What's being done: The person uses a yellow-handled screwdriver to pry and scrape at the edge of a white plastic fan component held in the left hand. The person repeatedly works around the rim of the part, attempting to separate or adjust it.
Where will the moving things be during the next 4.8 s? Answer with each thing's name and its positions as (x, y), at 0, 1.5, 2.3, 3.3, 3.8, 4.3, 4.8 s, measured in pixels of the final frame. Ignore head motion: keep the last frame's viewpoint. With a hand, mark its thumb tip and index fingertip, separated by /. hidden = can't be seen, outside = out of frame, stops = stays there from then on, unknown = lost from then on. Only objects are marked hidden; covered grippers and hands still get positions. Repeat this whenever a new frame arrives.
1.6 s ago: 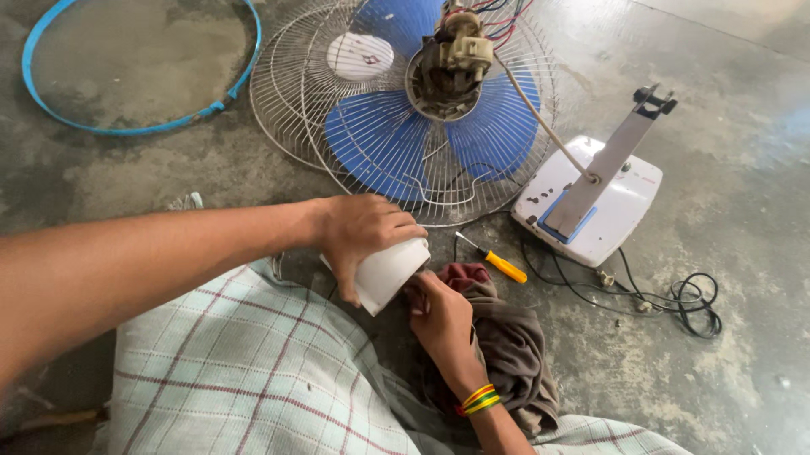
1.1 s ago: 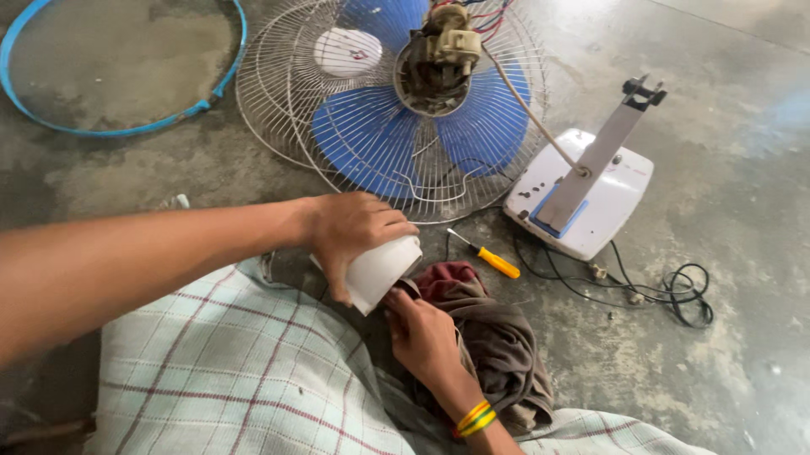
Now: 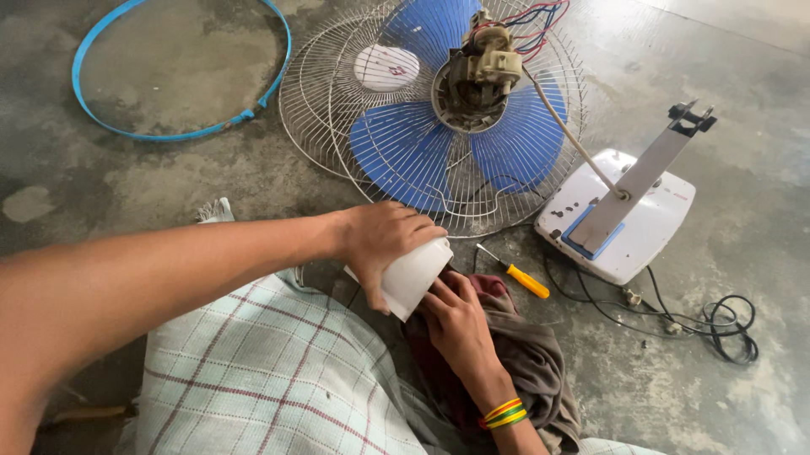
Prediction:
brown and maroon rag: (519, 360) (492, 364) (489, 352) (515, 357) stops
left hand: (382, 308)/(438, 229) (371, 303)/(438, 230) stops
right hand: (429, 311)/(412, 293) (460, 302)/(451, 281) (485, 295)/(461, 290) (462, 316)/(445, 285) (421, 317)/(431, 313) (423, 321)/(427, 311) (407, 326)/(413, 326)

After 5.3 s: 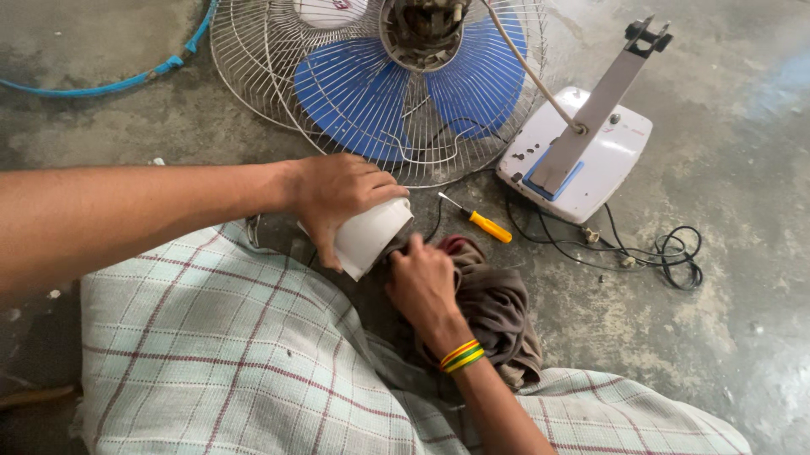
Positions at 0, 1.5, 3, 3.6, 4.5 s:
right hand: (389, 282)/(397, 268) (389, 285)/(383, 276) (392, 278)/(399, 277) (392, 272)/(398, 269) (408, 267)/(407, 254)

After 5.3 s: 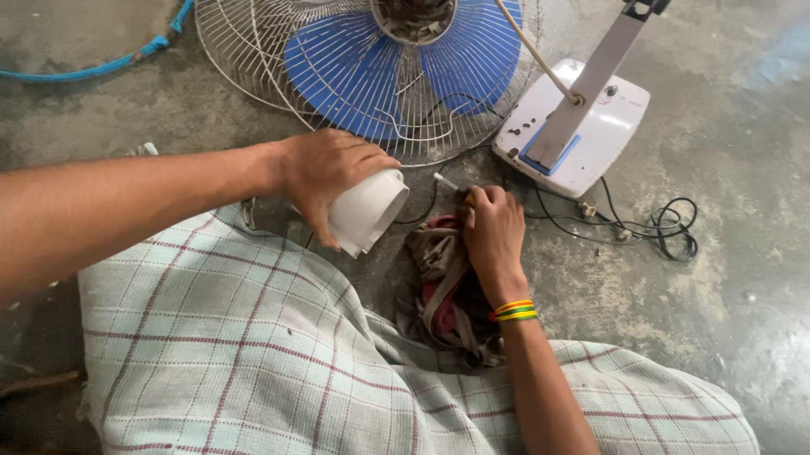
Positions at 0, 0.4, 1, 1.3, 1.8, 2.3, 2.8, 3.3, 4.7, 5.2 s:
white plastic fan motor cover: (362, 207) (364, 204) (367, 198) (372, 204) (374, 204) (376, 204) (360, 218) (358, 224) stops
yellow-handled screwdriver: (468, 197) (412, 242) (411, 227) (413, 225) (408, 234) (410, 238) (425, 251) (406, 251) stops
left hand: (333, 252)/(393, 165) (340, 245)/(390, 160) (369, 242)/(375, 153) (371, 245)/(378, 164) (368, 245)/(384, 160) (369, 248)/(385, 166) (330, 256)/(394, 183) (315, 252)/(401, 187) stops
right hand: (467, 207)/(473, 184) (401, 246)/(404, 229) (400, 245)/(403, 223) (403, 243)/(404, 226) (399, 246)/(402, 237) (399, 251)/(405, 251) (407, 267)/(404, 250) (399, 261)/(398, 244) (395, 267)/(392, 252) (394, 270)/(389, 253)

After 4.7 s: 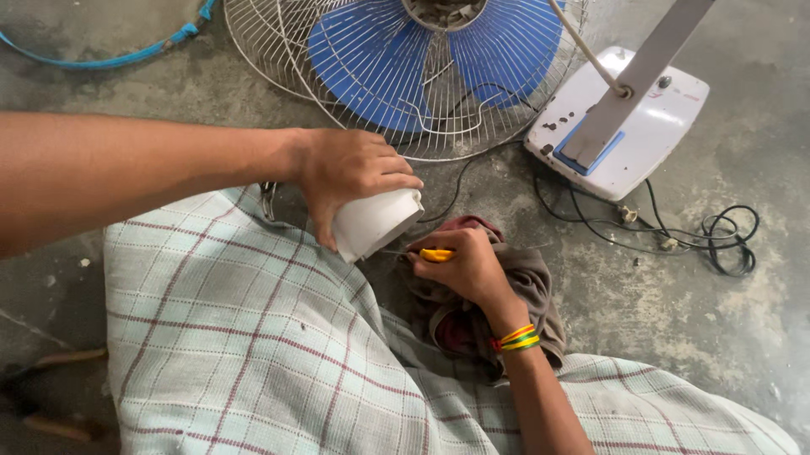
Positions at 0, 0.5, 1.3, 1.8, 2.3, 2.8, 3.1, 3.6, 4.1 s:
yellow-handled screwdriver: (429, 254) (427, 253) (431, 249) (431, 250) (412, 257) (433, 252) (434, 256) (412, 280) (406, 265)
right hand: (416, 262)/(414, 246) (415, 265)/(410, 247) (419, 264)/(414, 246) (416, 265)/(411, 248) (403, 270)/(400, 253) (420, 264)/(417, 247) (419, 260)/(414, 246) (396, 282)/(398, 265) (394, 267)/(396, 250)

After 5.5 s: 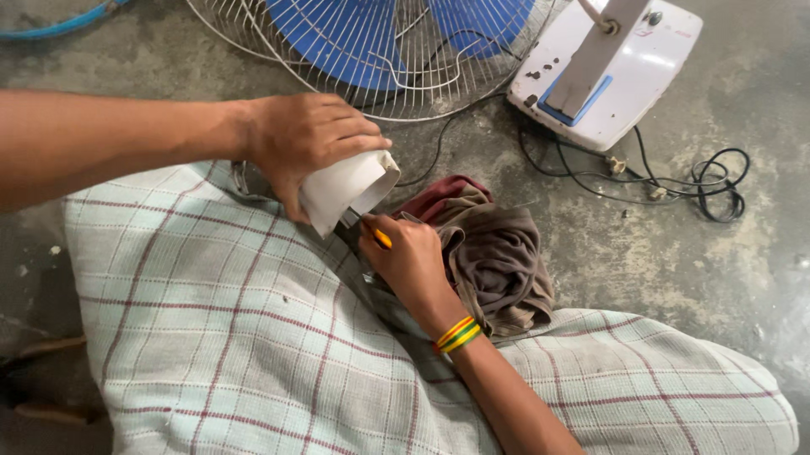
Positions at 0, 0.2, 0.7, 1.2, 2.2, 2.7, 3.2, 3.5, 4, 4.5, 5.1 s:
right hand: (364, 237)/(368, 223) (368, 239)/(370, 224) (362, 231)/(365, 221) (365, 227)/(369, 220) (362, 224)/(367, 215) (356, 226)/(360, 214) (357, 226)/(361, 219) (359, 226)/(361, 218) (357, 231)/(363, 223) (354, 236)/(361, 232) (367, 251)/(369, 239)

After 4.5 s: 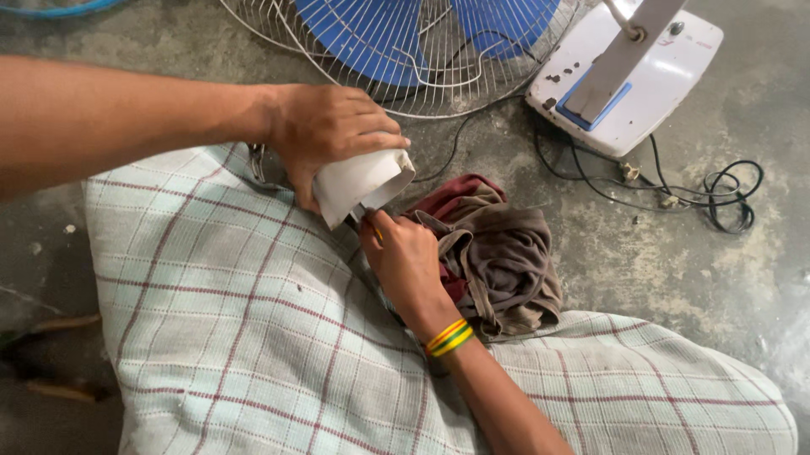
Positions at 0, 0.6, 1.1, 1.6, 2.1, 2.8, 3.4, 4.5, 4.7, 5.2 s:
white plastic fan motor cover: (359, 182) (363, 183) (357, 183) (358, 182) (361, 182) (357, 181) (359, 177) (358, 177) (363, 176) (355, 159)
yellow-handled screwdriver: (376, 231) (385, 234) (400, 240) (401, 243) (391, 234) (402, 239) (410, 242) (397, 246) (406, 247) (418, 227)
left hand: (319, 215)/(404, 145) (324, 221)/(401, 139) (317, 214)/(400, 141) (317, 216)/(400, 140) (320, 214)/(405, 144) (313, 215)/(396, 139) (323, 213)/(399, 130) (323, 216)/(398, 134) (333, 216)/(396, 131) (311, 181)/(370, 131)
right hand: (368, 232)/(374, 228) (380, 248)/(384, 236) (380, 231)/(389, 222) (377, 231)/(387, 221) (374, 232)/(385, 224) (383, 226)/(389, 216) (391, 227)/(396, 220) (383, 235)/(388, 231) (389, 234)/(392, 229) (405, 222)/(411, 210)

